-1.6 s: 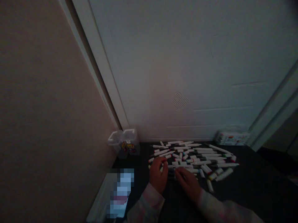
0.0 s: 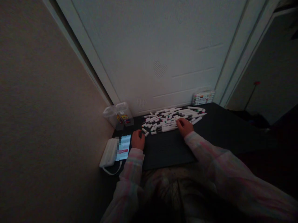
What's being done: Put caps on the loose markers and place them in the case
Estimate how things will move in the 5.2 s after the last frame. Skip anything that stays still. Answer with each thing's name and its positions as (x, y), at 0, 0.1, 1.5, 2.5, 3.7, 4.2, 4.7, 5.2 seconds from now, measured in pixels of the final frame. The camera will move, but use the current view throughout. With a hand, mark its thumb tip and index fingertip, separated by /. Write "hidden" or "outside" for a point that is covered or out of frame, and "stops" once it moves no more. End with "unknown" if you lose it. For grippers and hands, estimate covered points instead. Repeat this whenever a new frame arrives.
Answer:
clear plastic marker case: (125, 115) (125, 115) (131, 119) (132, 117) (159, 145) (157, 149) (158, 148) (160, 147)
left hand: (142, 135)/(142, 131) (142, 135)/(141, 130) (129, 114)/(129, 110) (131, 110)/(129, 101) (141, 131)/(145, 132) (129, 127)/(138, 136) (145, 132)/(149, 135) (161, 158)/(155, 137)
right hand: (177, 122)/(176, 124) (179, 121)/(178, 123) (177, 122)/(176, 124) (176, 122)/(176, 124) (168, 163)/(167, 143) (170, 165)/(166, 144) (170, 163)/(166, 143) (169, 161)/(166, 142)

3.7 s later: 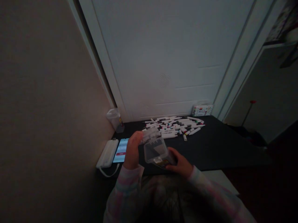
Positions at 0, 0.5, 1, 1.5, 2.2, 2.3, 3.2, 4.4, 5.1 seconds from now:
clear plastic marker case: (157, 151) (155, 154) (156, 153) (158, 152) (133, 134) (134, 133) (134, 130) stops
left hand: (143, 134)/(146, 135) (132, 129)/(139, 139) (146, 136)/(149, 139) (159, 162)/(155, 142) (135, 134)/(132, 123) (136, 133)/(134, 122) (134, 129)/(133, 119) stops
right hand: (165, 169)/(165, 149) (166, 171)/(164, 150) (167, 169)/(164, 149) (166, 167)/(164, 148) (167, 156)/(165, 151) (168, 156)/(165, 152) (168, 155)/(165, 153) stops

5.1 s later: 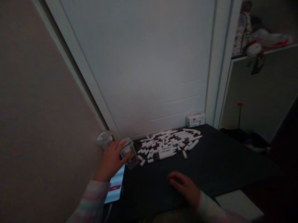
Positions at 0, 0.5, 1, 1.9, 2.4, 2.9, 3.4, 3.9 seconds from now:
left hand: (128, 154)/(126, 142) (124, 155)/(126, 148) (122, 153)/(125, 147) (132, 153)/(130, 144) (149, 162)/(149, 155) (144, 162)/(145, 158) (146, 164)/(147, 159) (146, 165)/(147, 160)
right hand: (169, 180)/(167, 180) (169, 180)/(166, 181) (169, 181)/(167, 181) (170, 178)/(169, 178) (174, 151)/(172, 151) (168, 161)/(163, 155) (169, 160)/(165, 157) (171, 158)/(168, 157)

